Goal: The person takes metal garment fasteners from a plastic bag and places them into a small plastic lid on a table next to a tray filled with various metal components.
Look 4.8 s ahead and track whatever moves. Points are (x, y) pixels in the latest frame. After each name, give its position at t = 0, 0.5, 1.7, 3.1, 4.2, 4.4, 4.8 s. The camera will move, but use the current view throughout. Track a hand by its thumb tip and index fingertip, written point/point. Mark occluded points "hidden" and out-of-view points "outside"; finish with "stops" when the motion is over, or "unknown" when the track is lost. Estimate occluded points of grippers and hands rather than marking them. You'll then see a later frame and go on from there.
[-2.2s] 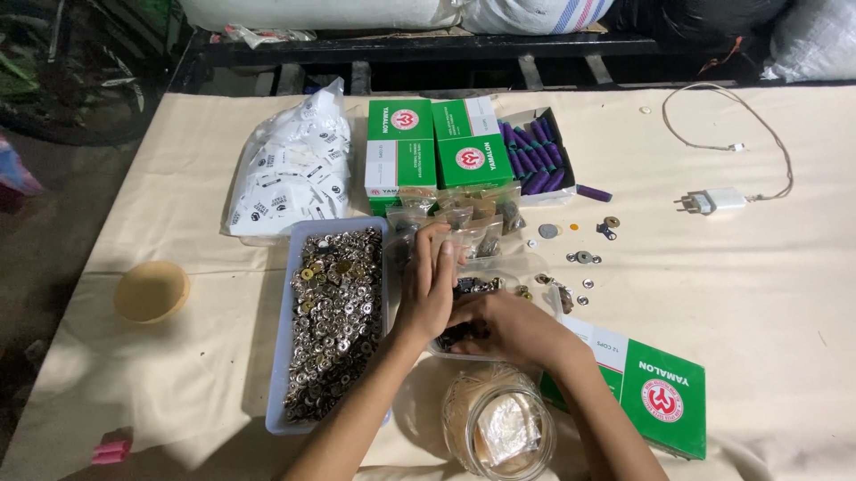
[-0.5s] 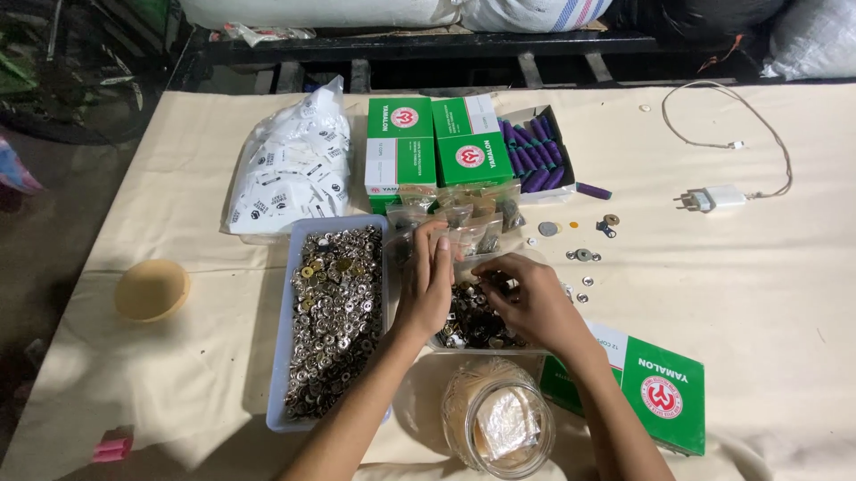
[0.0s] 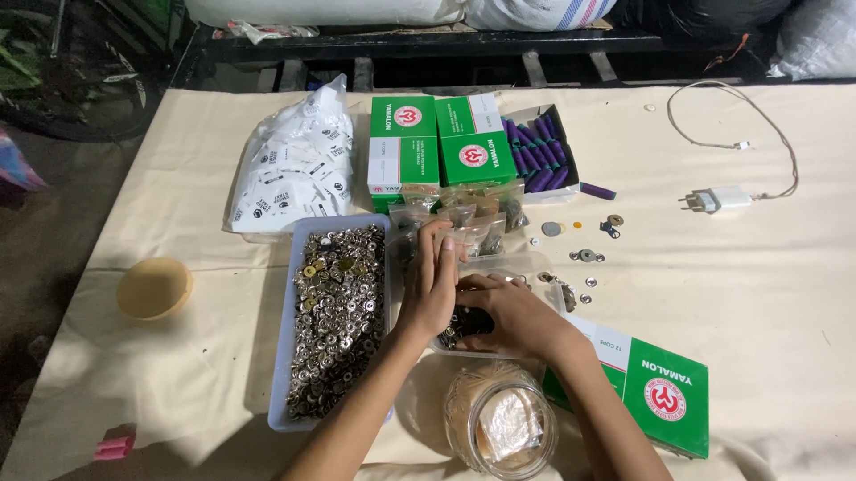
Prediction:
small clear plastic zip bag: (453, 244) (453, 246) (454, 249) (457, 251) (461, 249) (464, 259) (459, 257)
left hand: (445, 243)/(451, 230) (450, 241)/(451, 227) (476, 279)/(478, 278) (480, 290)/(484, 270) (462, 252)/(471, 251) (478, 261)/(480, 256) (486, 265)/(471, 244)
right hand: (463, 344)/(453, 313) (488, 299)/(471, 289) (521, 301)/(508, 297) (503, 302)/(497, 280) (496, 291)/(495, 271) (483, 325)/(477, 298) (500, 300)/(499, 298)

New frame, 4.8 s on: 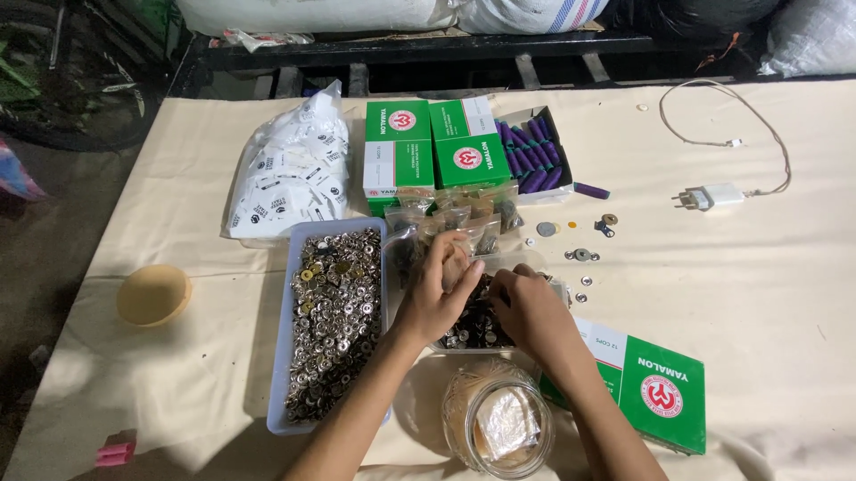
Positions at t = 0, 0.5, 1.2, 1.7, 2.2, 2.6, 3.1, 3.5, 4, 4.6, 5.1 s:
left hand: (481, 265)/(467, 245) (477, 259)/(465, 233) (461, 247)/(458, 236) (466, 247)/(459, 234) (473, 251)/(451, 223) (474, 257)/(466, 241) (474, 258)/(449, 224) (477, 258)/(461, 240) (464, 252)/(458, 252) (461, 250)/(456, 241) (447, 248)/(443, 229)
right hand: (497, 300)/(495, 298) (481, 326)/(466, 312) (491, 303)/(487, 292) (487, 328)/(484, 299) (490, 294)/(483, 286) (497, 288)/(485, 277) (461, 345)/(449, 304) (465, 330)/(450, 303) (498, 290)/(484, 282) (471, 323)/(475, 291) (474, 302)/(473, 294)

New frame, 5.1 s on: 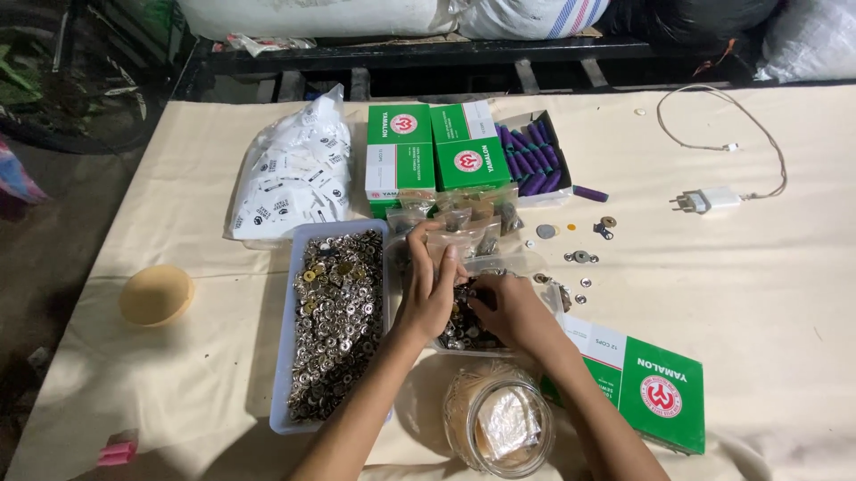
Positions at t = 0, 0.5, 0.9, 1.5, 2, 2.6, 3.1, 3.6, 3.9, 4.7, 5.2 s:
small clear plastic zip bag: (448, 249) (456, 256) (447, 247) (447, 245) (456, 249) (459, 254) (457, 252) (458, 250) (456, 251) (458, 263) (458, 262)
left hand: (447, 249)/(442, 230) (453, 246)/(471, 246) (443, 252)/(440, 228) (450, 258)/(445, 223) (457, 257)/(458, 221) (462, 270)/(465, 245) (458, 265)/(460, 238) (460, 264)/(460, 240) (457, 263)/(458, 240) (469, 273)/(474, 267) (466, 270)/(471, 262)
right hand: (473, 303)/(473, 295) (465, 290)/(465, 292) (453, 333)/(453, 279) (455, 323)/(448, 299) (491, 297)/(482, 281) (495, 289)/(486, 287) (469, 339)/(464, 301) (460, 331)/(462, 294) (472, 314)/(466, 299) (479, 282)/(477, 273) (484, 284)/(481, 262)

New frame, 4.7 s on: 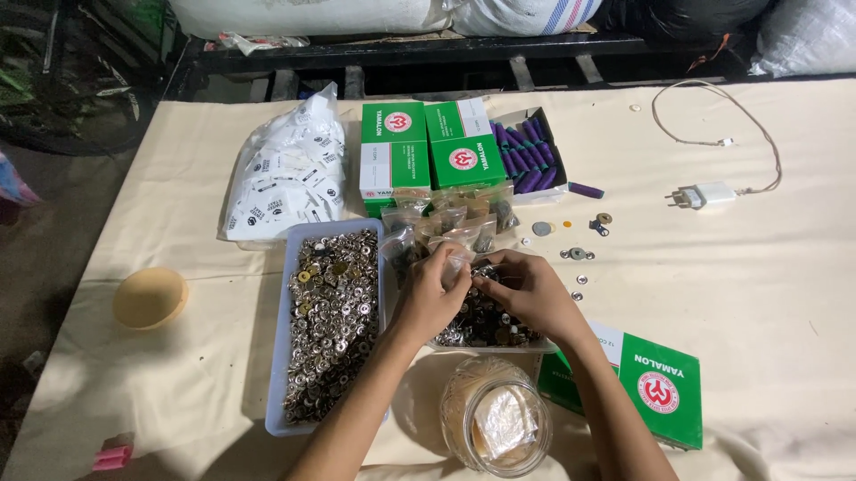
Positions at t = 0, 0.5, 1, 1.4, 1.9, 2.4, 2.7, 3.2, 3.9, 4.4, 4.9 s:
left hand: (465, 272)/(470, 265) (462, 269)/(467, 260) (464, 264)/(468, 256) (467, 271)/(466, 257) (463, 261)/(469, 259) (479, 280)/(468, 263) (479, 277)/(468, 261) (474, 270)/(466, 263) (462, 263)/(463, 251) (466, 269)/(474, 259) (474, 248)/(468, 232)
right hand: (475, 281)/(473, 271) (480, 283)/(477, 260) (479, 283)/(473, 256) (481, 286)/(476, 253) (498, 286)/(476, 263) (497, 280)/(484, 259) (492, 278)/(483, 259) (487, 271)/(485, 261) (484, 268)/(483, 262) (490, 265)/(482, 265) (501, 319)/(496, 305)

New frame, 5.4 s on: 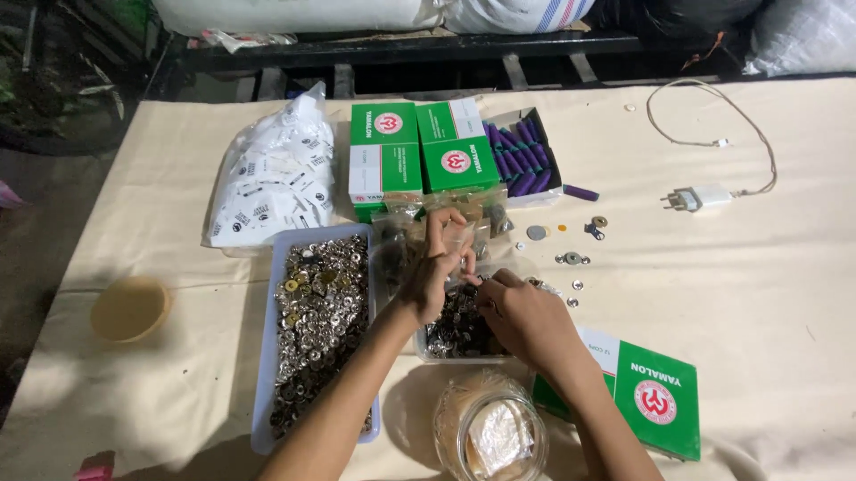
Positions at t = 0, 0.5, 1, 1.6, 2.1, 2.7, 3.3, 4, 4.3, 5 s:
handful of dark metal fasteners: hidden hidden hidden hidden hidden hidden hidden hidden (486, 295) (504, 274)
left hand: (460, 256)/(464, 228) (466, 240)/(461, 209) (462, 232)/(476, 221) (455, 227)/(475, 224) (458, 230)/(474, 229) (460, 232)/(475, 231) (461, 232)/(475, 234) (461, 234)/(475, 233) (463, 234)/(475, 231) (451, 226)/(468, 220)
right hand: (488, 310)/(487, 304) (445, 352)/(429, 323) (457, 308)/(456, 299) (498, 314)/(497, 304) (446, 357)/(483, 310) (455, 324)/(478, 310) (457, 293)/(455, 299) (466, 309)/(459, 280) (463, 318)/(456, 284) (485, 264)/(484, 257)

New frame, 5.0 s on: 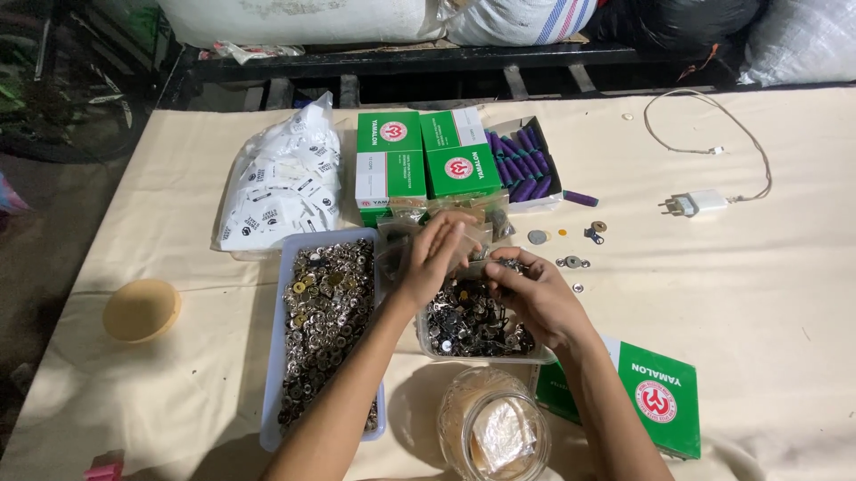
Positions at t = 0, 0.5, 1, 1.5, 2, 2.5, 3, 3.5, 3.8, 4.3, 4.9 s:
small clear plastic zip bag: (459, 244) (467, 265) (469, 267) (462, 248) (456, 237) (461, 238) (456, 238) (450, 239) (461, 246) (458, 241) (457, 240)
handful of dark metal fasteners: (508, 274) (521, 266) (526, 265) (531, 266) hidden hidden hidden hidden hidden hidden hidden
left hand: (458, 226)/(474, 221) (498, 274)/(500, 248) (498, 276)/(498, 250) (460, 233)/(477, 234) (452, 245)/(463, 227) (471, 240)/(478, 229) (450, 232)/(469, 225) (453, 229)/(466, 233) (474, 249)/(483, 243) (464, 240)/(480, 230) (462, 235)/(477, 232)
right hand: (490, 264)/(489, 257) (499, 252)/(509, 251) (492, 255)/(510, 255) (536, 231)/(519, 244) (486, 283)/(470, 278) (482, 301)/(473, 277) (472, 288)/(470, 276) (452, 343)/(450, 290) (453, 328)/(447, 306) (468, 289)/(458, 284) (479, 279)/(465, 273)

